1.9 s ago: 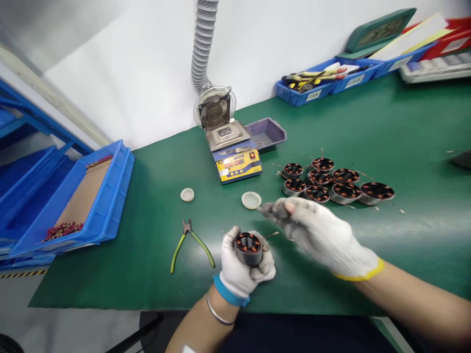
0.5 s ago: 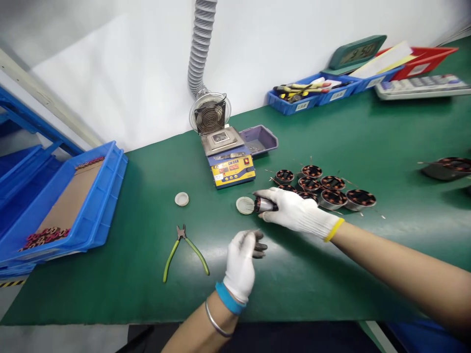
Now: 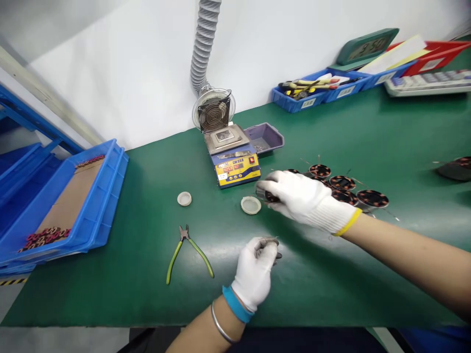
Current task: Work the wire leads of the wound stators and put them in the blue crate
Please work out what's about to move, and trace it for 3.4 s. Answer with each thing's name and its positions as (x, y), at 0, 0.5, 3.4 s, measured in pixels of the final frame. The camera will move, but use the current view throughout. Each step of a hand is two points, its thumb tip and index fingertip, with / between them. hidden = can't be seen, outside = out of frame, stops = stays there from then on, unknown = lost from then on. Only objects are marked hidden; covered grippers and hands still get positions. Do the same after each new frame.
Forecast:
copper-wound stator: (268, 192) (262, 159) hidden
left hand: (278, 240)/(278, 246) (277, 233)/(269, 231) (305, 245)/(277, 238)
right hand: (266, 199)/(258, 189) (258, 162)/(249, 160) unknown

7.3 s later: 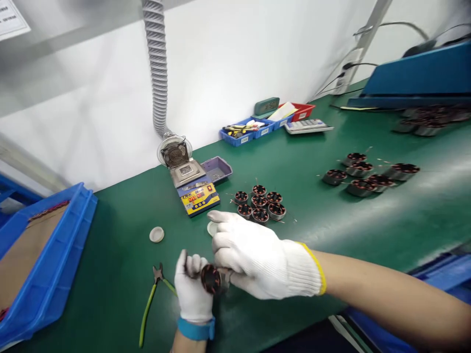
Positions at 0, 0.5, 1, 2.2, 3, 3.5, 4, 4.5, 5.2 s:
copper-wound stator: (214, 279) (213, 280) (222, 272) (206, 266) (216, 278) (215, 257) (230, 263) (239, 227) (227, 215)

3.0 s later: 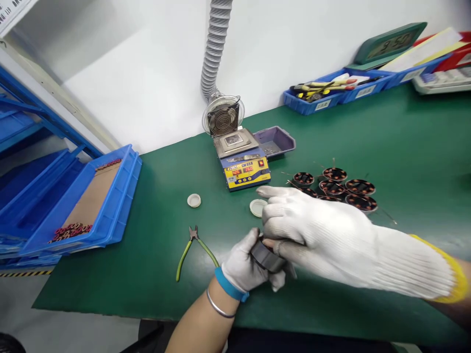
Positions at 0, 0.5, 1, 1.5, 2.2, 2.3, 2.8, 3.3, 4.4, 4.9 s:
copper-wound stator: (268, 255) (264, 235) (279, 244) (291, 210) (279, 195) (276, 200) (257, 138) (229, 121) hidden hidden
left hand: (253, 221)/(284, 247) (281, 240)/(252, 214) (249, 227)/(248, 231) (266, 227)/(264, 227) (289, 248)/(284, 236) (290, 249)/(285, 236) (295, 253)/(288, 236) (299, 259)/(287, 237) (286, 249)/(276, 236) (279, 245)/(268, 233)
right hand: (265, 232)/(271, 244) (270, 244)/(261, 214) (279, 250)/(275, 229) (283, 217)/(280, 199) (277, 202)/(270, 192) (276, 200)/(267, 196) (253, 138)/(249, 133) (227, 131)/(228, 125) unknown

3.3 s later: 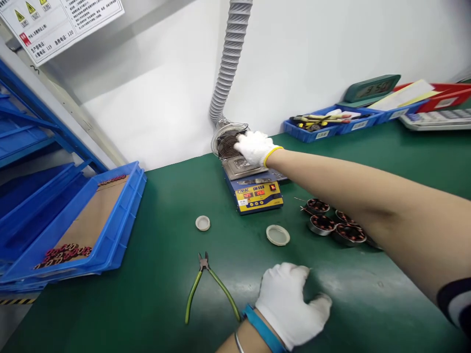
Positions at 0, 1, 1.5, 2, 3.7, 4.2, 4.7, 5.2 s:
copper-wound stator: (375, 241) (375, 241) (375, 241) (375, 241) (299, 307) (298, 298) (256, 263) (259, 266)
left hand: (330, 303)/(310, 272) (313, 289)/(297, 270) (303, 282)/(286, 266) (310, 292)/(303, 274) (286, 256)/(300, 274) (280, 255)/(311, 279) (234, 238)/(261, 255) (239, 240)/(258, 255)

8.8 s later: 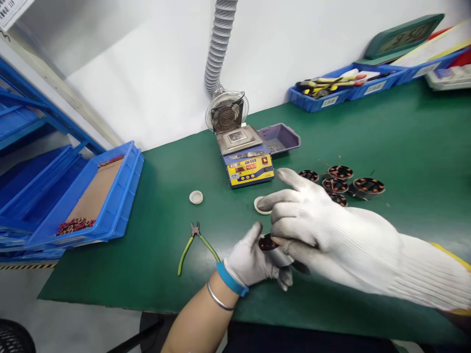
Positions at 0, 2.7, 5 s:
copper-wound stator: (275, 249) (238, 120) hidden
right hand: (274, 231)/(271, 239) (235, 125)/(235, 120) (455, 262)/outside

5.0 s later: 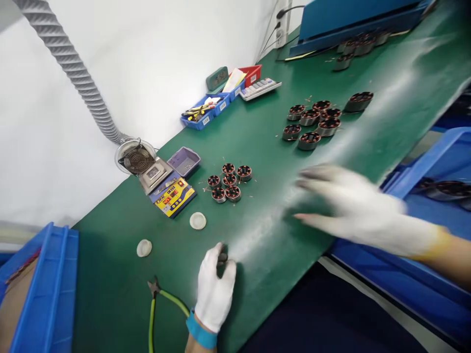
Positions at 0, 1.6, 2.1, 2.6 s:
copper-wound stator: (233, 193) (219, 292) (220, 280) (210, 264)
left hand: (228, 260)/(224, 245) (188, 245)/(198, 261) (193, 244)/(219, 251) (182, 260)/(201, 248)
right hand: (294, 206)/(293, 186) (190, 278)/(193, 292) (192, 266)/(193, 275) (197, 225)/(208, 230)

